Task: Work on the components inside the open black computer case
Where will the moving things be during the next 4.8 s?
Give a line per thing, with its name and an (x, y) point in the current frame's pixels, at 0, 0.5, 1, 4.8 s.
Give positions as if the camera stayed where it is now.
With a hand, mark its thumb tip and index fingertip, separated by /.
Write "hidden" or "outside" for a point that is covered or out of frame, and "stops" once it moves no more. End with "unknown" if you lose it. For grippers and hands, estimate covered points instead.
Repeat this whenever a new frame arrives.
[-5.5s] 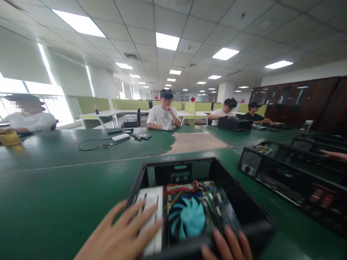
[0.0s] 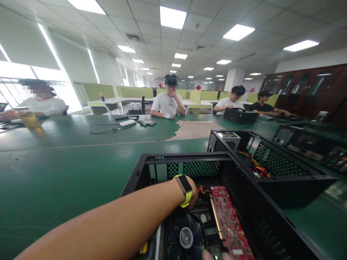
black computer case with black fan and red card: hidden (176, 153) (246, 101) (246, 101)
black computer case with perforated panel: (266, 168) (266, 168) (253, 169) (192, 184)

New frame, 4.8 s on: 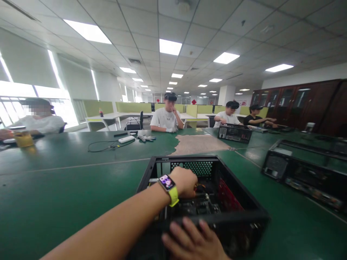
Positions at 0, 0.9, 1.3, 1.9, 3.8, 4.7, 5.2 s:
black computer case with perforated panel: (200, 206) (248, 141) stops
large black computer case with blue motherboard: (309, 173) (268, 194) (272, 193) (261, 213) (218, 236) (218, 236) (213, 221)
left hand: (194, 193)/(190, 188) (204, 182)/(205, 170) (219, 183)/(223, 167) (248, 250)/(231, 240) outside/(211, 244) (197, 225)/(191, 222) unknown
right hand: (175, 245)/(164, 234) (227, 181)/(228, 175) (230, 182)/(228, 174) outside/(255, 248) (242, 206)/(233, 202) (224, 214)/(212, 210) unknown

